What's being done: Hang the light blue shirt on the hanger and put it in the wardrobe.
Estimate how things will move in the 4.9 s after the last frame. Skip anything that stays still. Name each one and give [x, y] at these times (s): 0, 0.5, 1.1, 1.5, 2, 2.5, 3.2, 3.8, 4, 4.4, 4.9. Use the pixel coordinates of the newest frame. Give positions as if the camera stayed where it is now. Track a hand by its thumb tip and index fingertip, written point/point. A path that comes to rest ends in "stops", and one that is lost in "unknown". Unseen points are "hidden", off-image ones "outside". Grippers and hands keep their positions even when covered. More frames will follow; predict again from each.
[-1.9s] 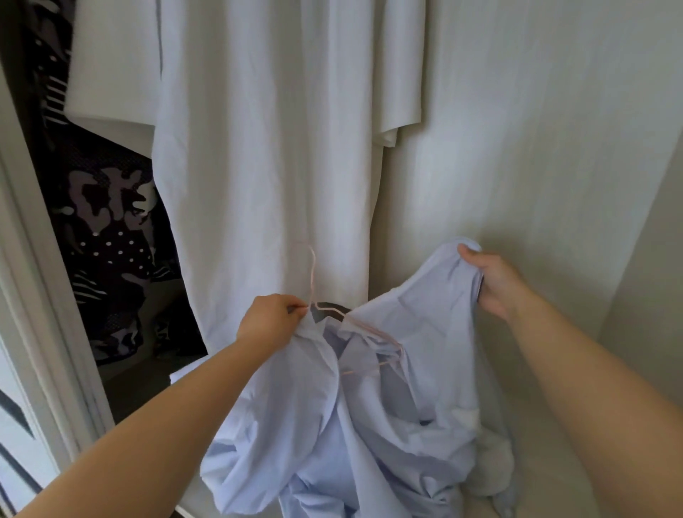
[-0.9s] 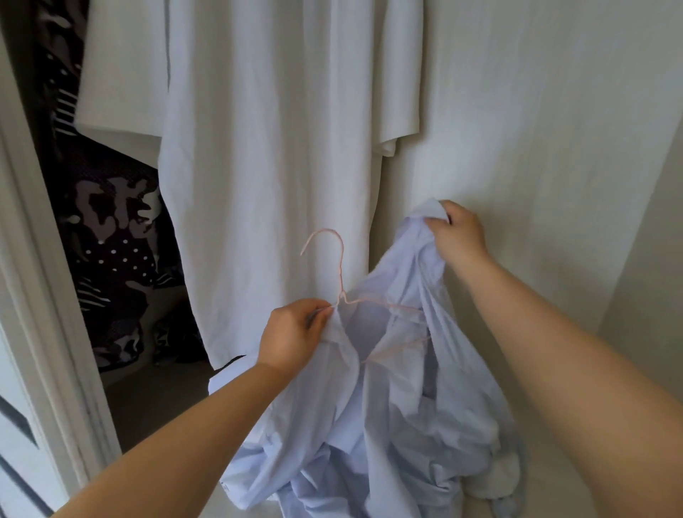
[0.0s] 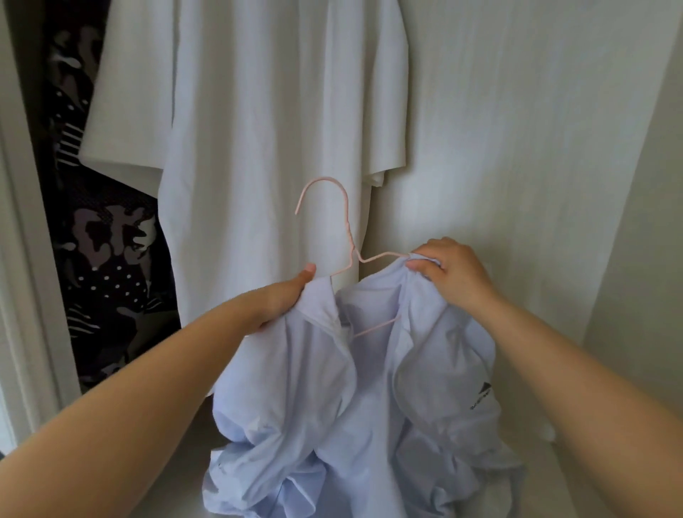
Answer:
light blue hooded shirt: [357, 401] [368, 362] [371, 327] [377, 327] [380, 327] [368, 331] [373, 305] [373, 302] [388, 302] [401, 312] [402, 294]
pink wire hanger: [354, 256] [383, 229] [443, 156] [423, 160] [409, 153] [398, 182] [356, 124] [348, 116] [384, 125] [443, 129] [458, 115]
left hand: [313, 264]/[321, 305] [287, 169]/[300, 184] [332, 195]/[310, 170] [353, 164]/[345, 194] [377, 170]/[363, 196] [357, 178]/[352, 194] [327, 144]/[333, 166] [316, 134]/[326, 152] [349, 140]/[354, 157] [327, 167]/[326, 193] [376, 104]/[379, 126]
right hand: [410, 260]/[409, 267] [445, 227]/[448, 246] [490, 186]/[494, 218] [473, 185]/[474, 210] [470, 165]/[472, 195] [501, 187]/[495, 190] [516, 184]/[502, 199] [534, 112]/[531, 115] [440, 152]/[446, 162] [478, 145]/[472, 165] [492, 138]/[485, 155]

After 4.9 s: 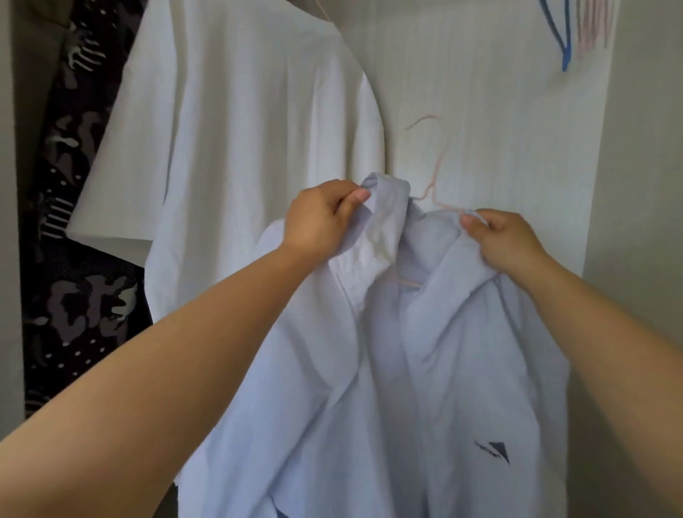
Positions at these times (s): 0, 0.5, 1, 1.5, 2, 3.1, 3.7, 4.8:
light blue hooded shirt: [390, 363] [411, 325] [446, 359] [439, 349] [434, 367] [434, 278] [367, 219] [365, 101]
pink wire hanger: [432, 194] [507, 129] [440, 195] [467, 186] [440, 190] [415, 71] outside outside
left hand: [360, 187]/[363, 206] [285, 219]/[283, 218] [372, 205]/[381, 226] [410, 301]/[392, 293] [528, 309]/[449, 232] [410, 197]/[408, 183] [341, 107]/[336, 117] [330, 8]/[332, 30]
right hand: [463, 215]/[458, 228] [530, 154]/[523, 168] [478, 201]/[477, 210] [492, 205]/[494, 218] [464, 210]/[458, 226] [410, 128]/[404, 130] [354, 38]/[354, 41] outside

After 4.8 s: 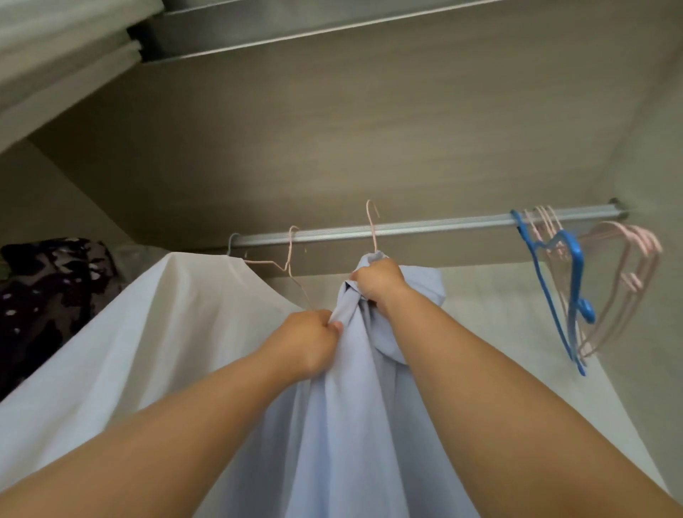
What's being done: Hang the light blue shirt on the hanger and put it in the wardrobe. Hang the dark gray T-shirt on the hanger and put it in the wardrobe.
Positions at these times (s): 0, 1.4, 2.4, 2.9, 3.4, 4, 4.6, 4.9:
light blue hooded shirt: [368, 406] [304, 421] [220, 402] [199, 500] outside outside hidden hidden
pink wire hanger: [376, 248] [360, 264] [318, 261] [317, 265] [317, 265] hidden hidden hidden
left hand: [337, 314]/[333, 330] [282, 290]/[298, 305] [111, 314]/[156, 239] [172, 475]/[183, 368] unknown
right hand: [359, 274]/[358, 274] [386, 299]/[387, 289] [272, 322]/[288, 309] [226, 436]/[269, 397] unknown

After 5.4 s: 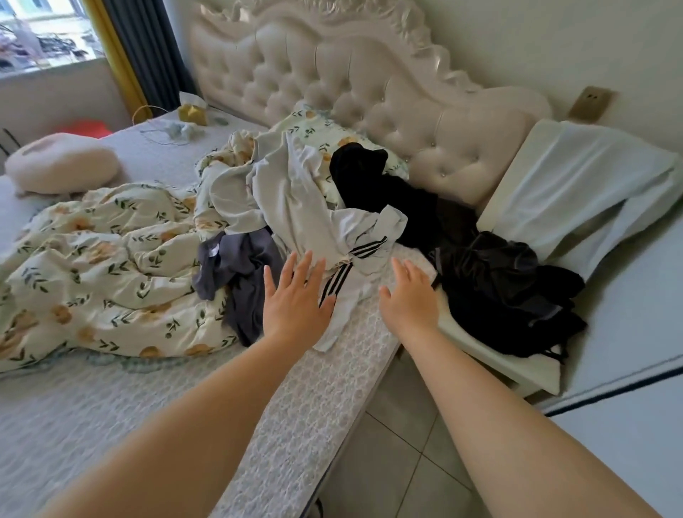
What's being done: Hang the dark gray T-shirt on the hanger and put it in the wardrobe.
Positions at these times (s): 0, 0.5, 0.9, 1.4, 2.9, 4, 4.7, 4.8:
dark gray T-shirt: [241, 272] [241, 272] [241, 272] [244, 277] [311, 305] [344, 257] [340, 246] [340, 246]
left hand: [332, 287]/[318, 250] [290, 245]/[274, 224] [243, 255]/[226, 244] [211, 255]/[202, 260] [312, 275]/[310, 270] [325, 199]/[333, 205] [286, 197]/[288, 206] [283, 198]/[284, 208]
right hand: [384, 280]/[397, 253] [328, 242]/[331, 224] [279, 247]/[280, 232] [259, 252]/[261, 242] [325, 287]/[320, 290] [368, 206]/[365, 201] [411, 175]/[405, 181] [416, 173]/[410, 179]

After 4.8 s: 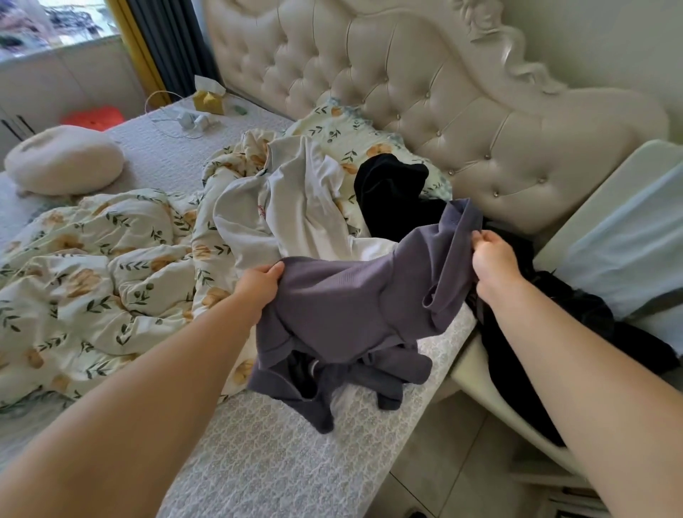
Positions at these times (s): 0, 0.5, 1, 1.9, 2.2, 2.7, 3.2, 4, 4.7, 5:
dark gray T-shirt: [357, 315] [347, 330] [340, 310] [349, 290] [358, 287] [388, 290] [410, 293] [420, 292] [398, 309] [396, 303]
left hand: [282, 259]/[285, 266] [325, 231]/[332, 238] [273, 218]/[277, 228] [357, 172]/[375, 183] [331, 134]/[348, 135] [270, 190]/[283, 200] [326, 204]/[330, 221] [313, 140]/[311, 172] [304, 139]/[299, 149] [290, 129]/[287, 141]
right hand: [472, 232]/[463, 243] [342, 292]/[368, 260] [406, 267]/[397, 265] [355, 314]/[370, 307] [391, 322]/[388, 326] [513, 210]/[511, 215] [558, 162]/[554, 171] [582, 146]/[579, 172] [532, 222]/[513, 245] [502, 228]/[506, 240]

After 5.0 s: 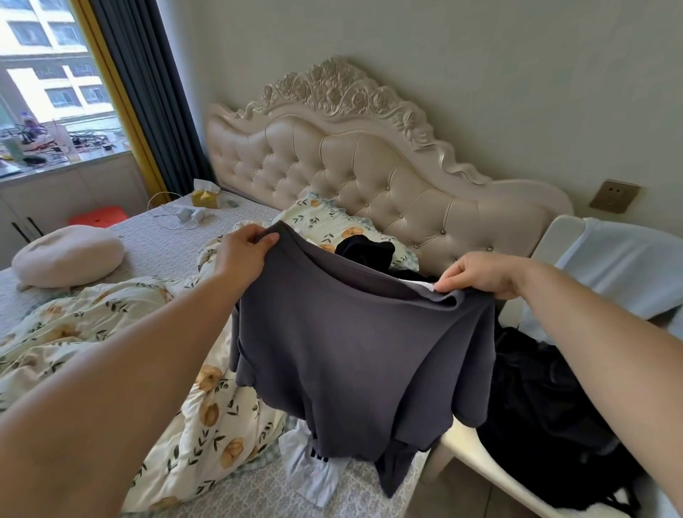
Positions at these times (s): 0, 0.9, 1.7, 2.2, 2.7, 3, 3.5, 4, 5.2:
dark gray T-shirt: [363, 358] [359, 314] [414, 374] outside outside hidden hidden hidden hidden
left hand: [275, 231]/[273, 239] [244, 145]/[243, 149] [290, 176]/[285, 198] [400, 268]/[411, 281] outside unknown
right hand: [434, 292]/[438, 301] [452, 185]/[447, 196] [594, 261]/[577, 247] outside unknown

